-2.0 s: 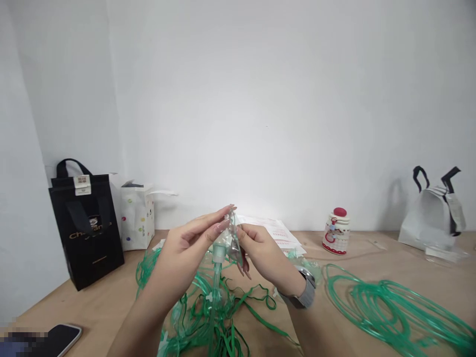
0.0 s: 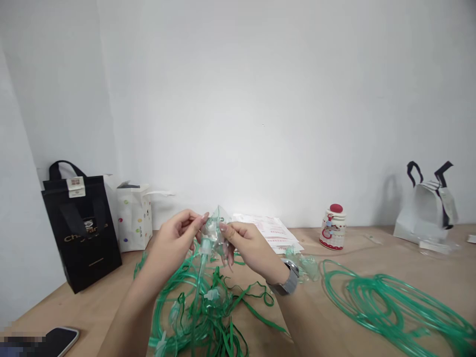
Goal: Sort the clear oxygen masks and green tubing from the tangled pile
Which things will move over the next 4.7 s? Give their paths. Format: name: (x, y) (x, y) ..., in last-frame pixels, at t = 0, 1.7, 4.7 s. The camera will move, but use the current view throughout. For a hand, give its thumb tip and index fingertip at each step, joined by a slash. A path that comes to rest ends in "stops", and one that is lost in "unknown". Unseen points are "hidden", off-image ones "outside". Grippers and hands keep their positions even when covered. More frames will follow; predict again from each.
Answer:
clear oxygen mask: (214, 236) (285, 271) (296, 284)
green oxygen tube: (196, 297) (261, 315) (193, 311)
right hand: (219, 223)/(224, 248) (283, 269)/(291, 299) (307, 282)/(301, 274)

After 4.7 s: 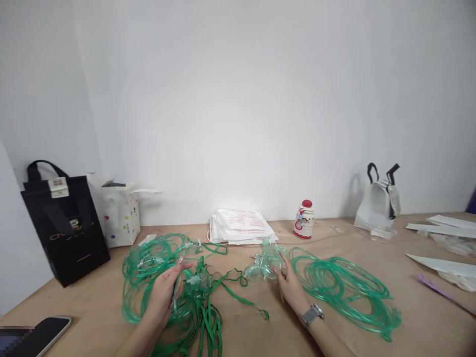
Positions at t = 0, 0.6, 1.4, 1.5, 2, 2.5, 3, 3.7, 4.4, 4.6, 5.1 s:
clear oxygen mask: (264, 267) (238, 272) stops
green oxygen tube: (176, 293) (201, 251) (263, 228) (235, 232) (197, 233) (204, 200) (266, 206) (187, 221) (199, 209) (211, 218) (215, 218)
left hand: (184, 260)/(192, 267) (184, 205)/(193, 216) (168, 231)/(171, 234) (168, 223)/(173, 227) (177, 207)/(183, 211) (209, 231)/(197, 208) (189, 243)/(186, 254) (173, 203)/(181, 208) (208, 239)/(212, 224) (213, 256)/(214, 254) (196, 222)/(198, 218)
right hand: (274, 265)/(272, 259) (191, 272)/(194, 250) unknown

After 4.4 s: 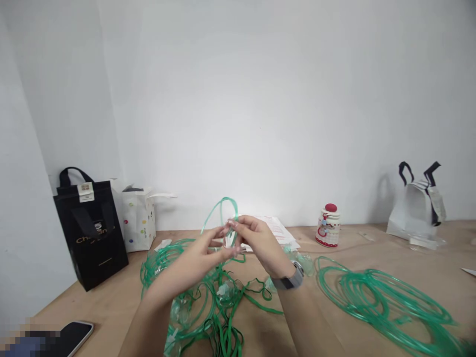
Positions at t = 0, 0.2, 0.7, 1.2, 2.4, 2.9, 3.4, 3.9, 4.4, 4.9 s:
green oxygen tube: (222, 213) (235, 223) (239, 222) (221, 242) (211, 264) (224, 232) (237, 223) (240, 229) (235, 232) (220, 237)
left hand: (234, 245)/(235, 229) (239, 264)/(239, 263) (220, 227)/(220, 222) (175, 211)/(184, 207) (201, 219)/(215, 216) (210, 224)/(226, 235) unknown
right hand: (230, 221)/(228, 228) (246, 212)/(243, 213) (254, 210)/(250, 210) (243, 228)/(245, 228) (224, 261)/(222, 244) (232, 239)/(234, 207) (268, 209)/(265, 219) (246, 214)/(244, 204) (242, 215)/(240, 208) (274, 216)/(270, 213)

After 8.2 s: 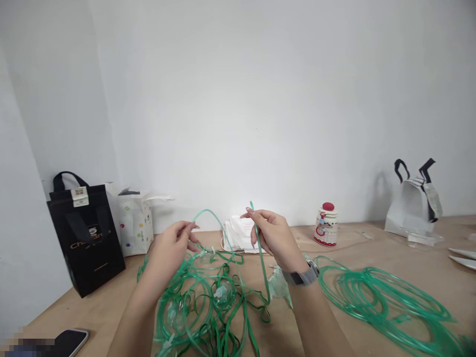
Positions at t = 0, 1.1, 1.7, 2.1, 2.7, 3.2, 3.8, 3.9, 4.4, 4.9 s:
green oxygen tube: (219, 248) (203, 252) (205, 253) (207, 233) (193, 240) (201, 260) (195, 263) (195, 258) (208, 243) (195, 229)
left hand: (196, 226)/(199, 228) (179, 213)/(186, 219) (188, 213)/(194, 223) (171, 216)/(183, 197) (161, 211)/(166, 218) (172, 212)/(179, 226) (170, 214)/(184, 203) (168, 214)/(184, 203) (188, 215)/(200, 213) (148, 214)/(133, 233)
right hand: (249, 206)/(242, 216) (224, 259)/(238, 269) (226, 233)/(233, 248) (257, 203)/(259, 212) (203, 282)/(194, 247) (210, 238)/(205, 247) (202, 271)/(204, 297) (204, 268)/(206, 294) (215, 239)/(215, 254) (231, 215)/(243, 201)

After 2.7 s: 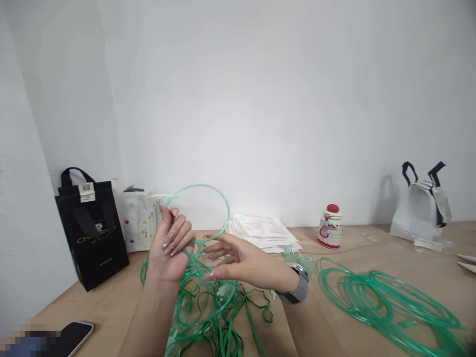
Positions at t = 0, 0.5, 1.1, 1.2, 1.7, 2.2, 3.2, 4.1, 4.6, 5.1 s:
green oxygen tube: (199, 238) (207, 258) (201, 261) (201, 257) (214, 242) (202, 227) (213, 242) (217, 252) (211, 252) (223, 234)
left hand: (167, 208)/(174, 216) (178, 210)/(187, 224) (176, 212)/(190, 201) (174, 211)/(190, 201) (194, 214)/(207, 212) (156, 212)/(142, 229) (209, 251)/(209, 273) (214, 231)/(210, 238) (218, 231)/(211, 245) (202, 229)/(200, 246)
right hand: (210, 281)/(200, 245) (216, 237)/(211, 246) (210, 269)/(211, 295) (212, 267)/(213, 292) (221, 238)/(220, 253) (237, 215)/(249, 201) (240, 215)/(230, 216) (228, 231)/(221, 240) (227, 239)/(208, 225) (254, 214)/(241, 208)

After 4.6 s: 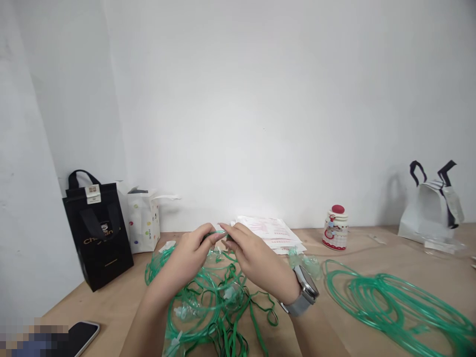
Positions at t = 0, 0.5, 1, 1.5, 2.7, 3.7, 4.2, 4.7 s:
green oxygen tube: (216, 253) (228, 236) (220, 248) (229, 235) (211, 239) (189, 222) (215, 229) (221, 255)
left hand: (222, 232)/(215, 246) (206, 230)/(204, 247) (218, 227)/(213, 246) (219, 227)/(212, 241) (181, 206)/(177, 234) (150, 205)/(158, 237) (194, 209)/(194, 237) (196, 215)/(197, 231)
right hand: (231, 241)/(212, 226) (259, 215)/(245, 209) (232, 235)/(221, 221) (262, 205)/(258, 226) (239, 215)/(232, 229) (205, 238)/(202, 242) (226, 234)/(232, 216) (247, 212)/(231, 231)

